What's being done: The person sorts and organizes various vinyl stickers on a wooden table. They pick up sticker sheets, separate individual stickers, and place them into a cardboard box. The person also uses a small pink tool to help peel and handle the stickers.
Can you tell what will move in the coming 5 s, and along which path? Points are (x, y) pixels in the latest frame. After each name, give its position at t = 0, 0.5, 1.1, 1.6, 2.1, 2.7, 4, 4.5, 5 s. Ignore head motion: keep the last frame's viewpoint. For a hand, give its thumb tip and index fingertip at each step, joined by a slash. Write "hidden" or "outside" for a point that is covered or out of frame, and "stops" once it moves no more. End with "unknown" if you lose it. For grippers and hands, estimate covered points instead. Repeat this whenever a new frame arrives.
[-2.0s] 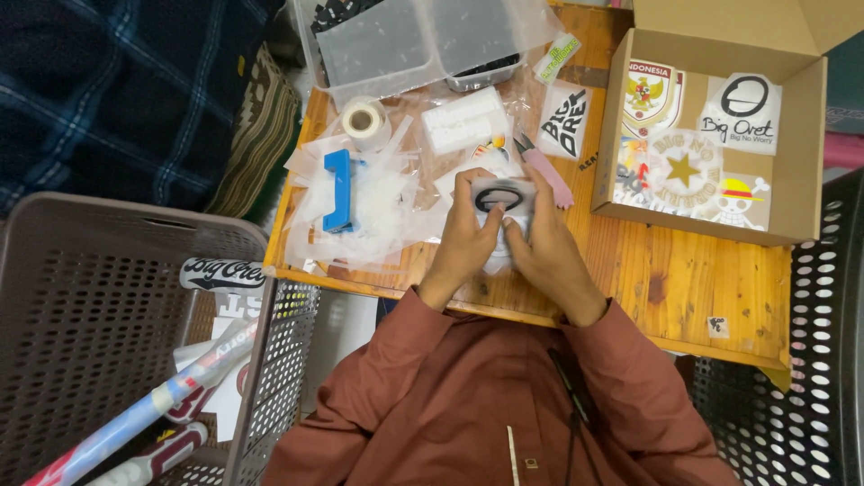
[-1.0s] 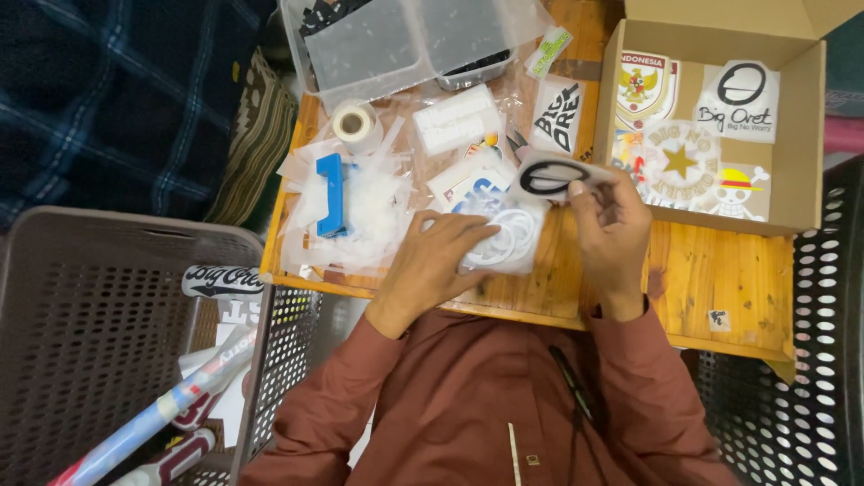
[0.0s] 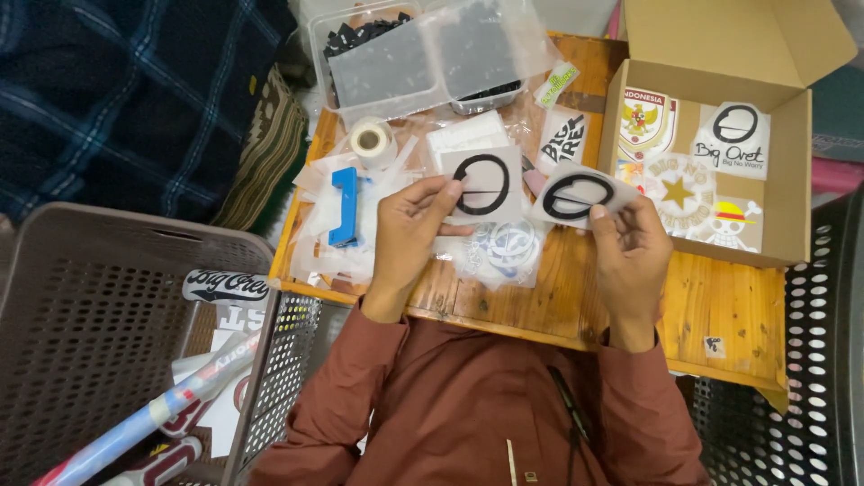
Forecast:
stack of black oval logo stickers: (578, 196) (536, 206) (579, 189) (593, 198) (599, 203) (598, 205) stops
black oval logo sticker: (481, 184) (526, 206) hidden hidden hidden hidden hidden hidden hidden
black Big Oret logo and text sticker: (508, 250) (508, 250) (508, 250) (511, 239) (474, 188) (462, 198) (463, 216) stops
left hand: (457, 187)/(462, 184) (501, 205)/(506, 193) (511, 290)/(523, 223) (500, 266)/(507, 261) (444, 186)/(438, 178) (430, 180)/(419, 168) (455, 231)/(480, 220) (510, 256)/(500, 230) (498, 248)/(487, 233)
right hand: (603, 208)/(608, 194) (565, 219)/(563, 194) (607, 203)/(615, 185) (613, 211)/(625, 194) (617, 216)/(627, 203) (619, 216)/(630, 206) (618, 221)/(628, 210) stops

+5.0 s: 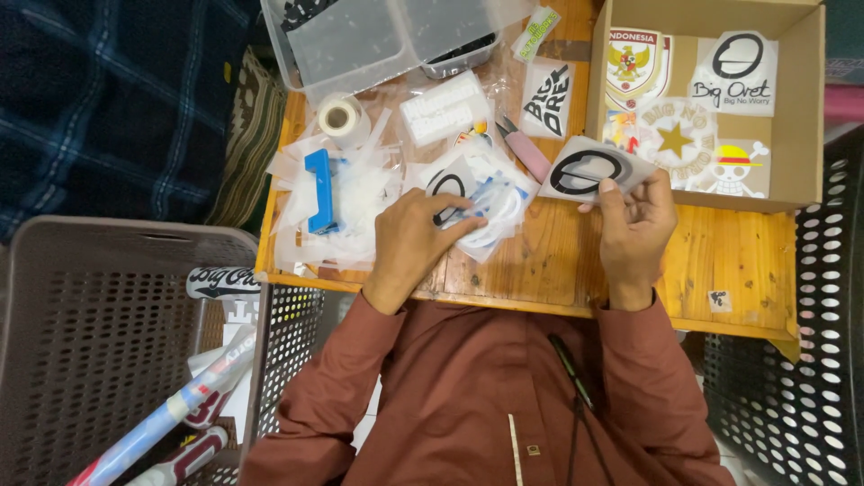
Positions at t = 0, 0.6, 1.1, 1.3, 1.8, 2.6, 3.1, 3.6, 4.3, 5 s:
stack of black oval logo stickers: (587, 171) (588, 172) (577, 173) (540, 197) (594, 223) (596, 220) (583, 219) stops
black Big Oret logo and text sticker: hidden hidden hidden hidden (486, 208) (486, 208) (489, 203) (502, 213) (530, 226) (535, 201)
round blue BIG ORET sticker: (493, 212) (488, 193) stops
left hand: (480, 221)/(468, 207) (456, 196)/(453, 198) (517, 262)/(515, 244) (526, 207)/(509, 169) (485, 239)/(473, 190) (497, 239)/(486, 199) (483, 218)/(484, 210) (488, 235)/(485, 233) (508, 243)/(504, 229) (493, 238)/(509, 202)
right hand: (609, 182)/(619, 167) (610, 181)/(622, 168) (600, 184)/(610, 165) (568, 203)/(578, 185) (601, 231)/(615, 218) (599, 236)/(619, 218) (610, 227)/(634, 215) (545, 216)/(533, 200) (563, 214)/(559, 196) (593, 188)/(574, 188)

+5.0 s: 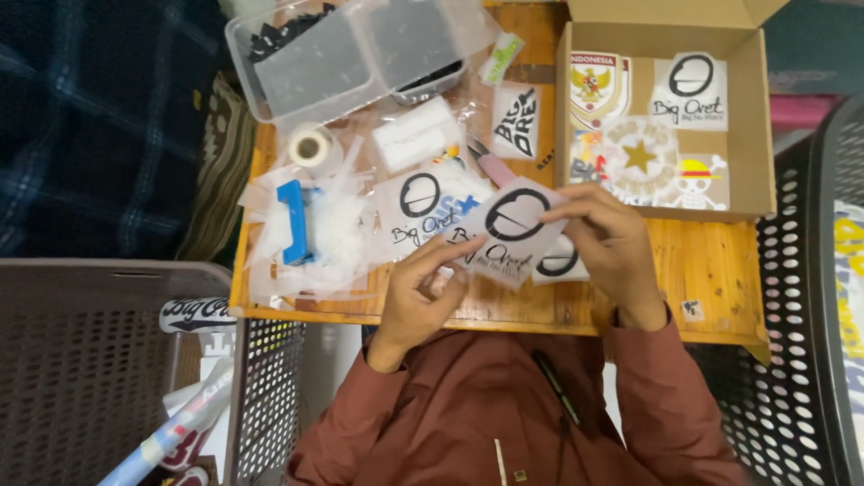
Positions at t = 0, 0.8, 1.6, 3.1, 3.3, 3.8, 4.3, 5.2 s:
black Big Oret logo and text sticker: (420, 208) (423, 206) (457, 221) (562, 113) (556, 121) (553, 121) (554, 121) (549, 113)
black Big Oret logo and text sticker: (509, 232) (541, 171) (537, 181) (573, 137) (566, 142) stops
white oval logo sticker: hidden hidden hidden (441, 247) (441, 247) (441, 249) (406, 214) (382, 230)
left hand: (468, 275)/(481, 241) (425, 232)/(380, 180) (446, 245)/(405, 188) (457, 278)/(440, 218) (457, 272)/(446, 233) (445, 262)/(434, 259) (397, 219)/(393, 197) (371, 233)/(382, 218)
right hand: (563, 219)/(545, 221) (584, 161)/(597, 154) (578, 167)/(586, 159) (612, 104)/(631, 94) (604, 109)/(625, 99) stops

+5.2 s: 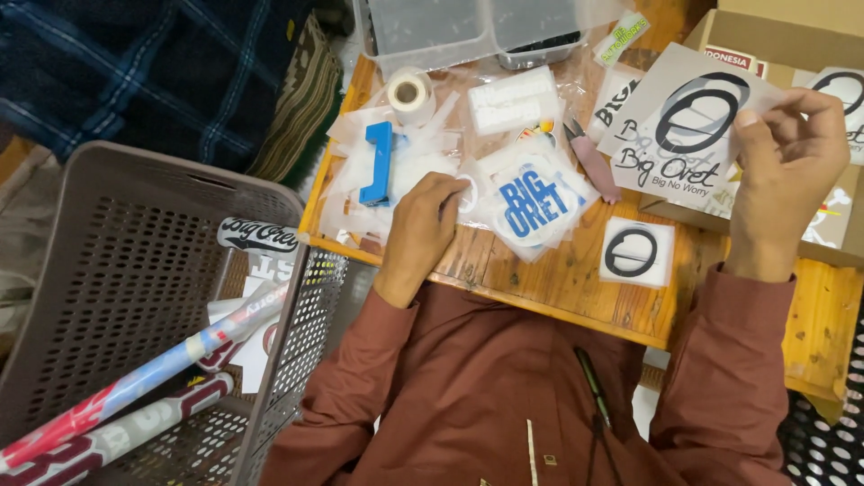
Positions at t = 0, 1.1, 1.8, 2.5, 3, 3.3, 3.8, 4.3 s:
black Big Oret logo and text sticker: (672, 108) (820, 89) (835, 88) (611, 111) (586, 128) stops
black Big Oret logo and text sticker: (682, 139) (813, 121) (829, 123) (632, 122) (603, 139) stops
round blue BIG ORET sticker: (532, 204) (532, 204) (532, 204) (532, 204) (532, 204) (526, 216) (562, 229) (635, 247)
white oval logo sticker: (464, 194) (534, 192) (554, 202) (525, 196) (483, 179) stops
left hand: (453, 195)/(467, 182) (534, 197)/(551, 179) (542, 207)/(558, 188) (513, 193)/(519, 181) (469, 179)/(470, 164) (466, 175)/(465, 160) (479, 180)/(483, 167) (473, 178)/(475, 166)
right hand: (745, 116)/(775, 111) outside outside (660, 77)/(658, 56) (571, 195)/(576, 182) (541, 246)/(540, 199) (560, 254)/(567, 224) (607, 287)/(645, 274)

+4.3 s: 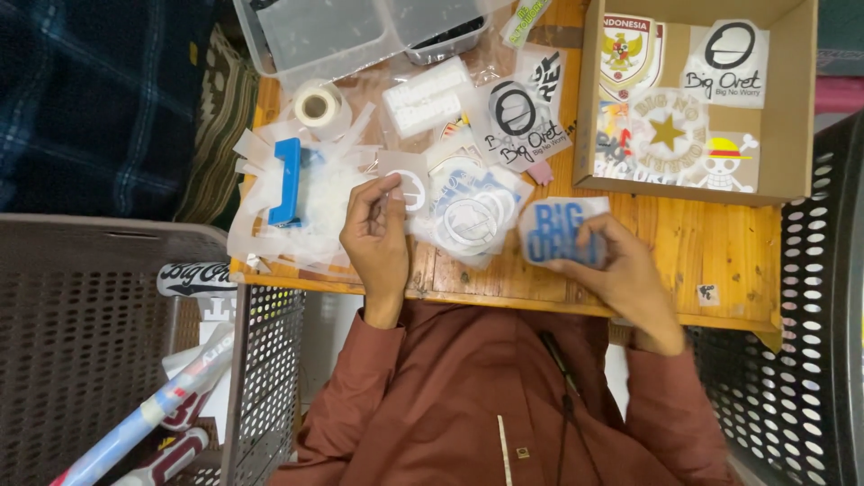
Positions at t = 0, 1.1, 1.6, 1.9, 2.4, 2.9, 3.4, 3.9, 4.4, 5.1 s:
round blue BIG ORET sticker: (563, 232) (677, 231) (670, 247) stops
white oval logo sticker: (405, 188) (409, 189) (410, 187) (406, 192) (407, 191) (420, 189) (425, 187) (429, 188) (422, 193) (417, 197)
black oval logo sticker: (468, 223) (468, 223) (468, 223) (465, 229) (507, 185) (654, 205) (599, 240) (583, 235) stops
white oval logo sticker: hidden hidden hidden hidden hidden (476, 220) (476, 220) (476, 220) (476, 220) (509, 188)
left hand: (395, 191)/(395, 178) (400, 192)/(402, 180) (400, 193)/(401, 177) (398, 196)/(399, 180) (396, 195)/(397, 179) (411, 193)/(414, 180) (418, 191)/(420, 177) (422, 191)/(424, 177) (412, 200)/(413, 180) (409, 199)/(410, 182)
right hand: (548, 273)/(581, 255) (674, 253)/(688, 237) (540, 260)/(547, 241) (498, 247)/(482, 225) (533, 194)/(528, 182) (667, 231)/(720, 219) (595, 263)/(598, 255) (555, 246)/(566, 238) (547, 249)/(549, 236) (535, 193)/(532, 178)

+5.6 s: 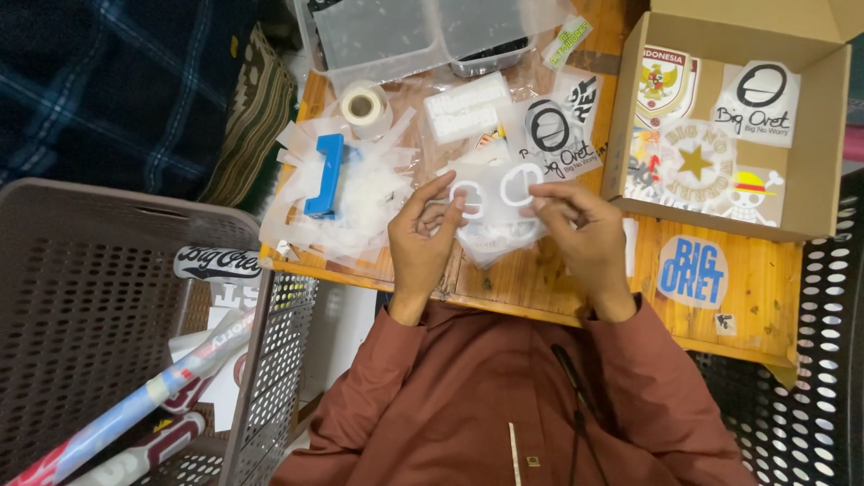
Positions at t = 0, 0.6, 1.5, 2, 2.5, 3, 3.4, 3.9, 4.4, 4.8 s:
white oval logo sticker: (468, 198) (461, 188) (473, 197) (480, 184) (516, 178) (606, 99) (599, 97) (587, 81) (588, 73) (552, 51)
white oval logo sticker: (520, 185) (491, 184) (482, 174) (491, 177) (519, 178) (609, 100) (601, 98) (590, 82) (589, 74) (553, 52)
pink thread snips: hidden (572, 188) (568, 181) (589, 185) (636, 187) (700, 60) (674, 82) (675, 72) (663, 85) (647, 85)
left hand: (458, 203)/(448, 175) (467, 207)/(433, 163) (460, 197)/(446, 182) (467, 199)/(467, 190) (488, 182)/(491, 160) (591, 74)/(594, 53) (574, 70)/(599, 84) (595, 103)/(595, 95) (581, 60)/(593, 83) (571, 64)/(563, 64)
right hand: (537, 206)/(533, 191) (559, 193)/(569, 176) (580, 199)/(577, 188) (631, 207)/(637, 203) (600, 229)/(590, 190) (651, 78)/(652, 52) (641, 81)/(633, 78) (668, 86)/(644, 56) (635, 80)/(631, 79) (692, 49)/(628, 54)

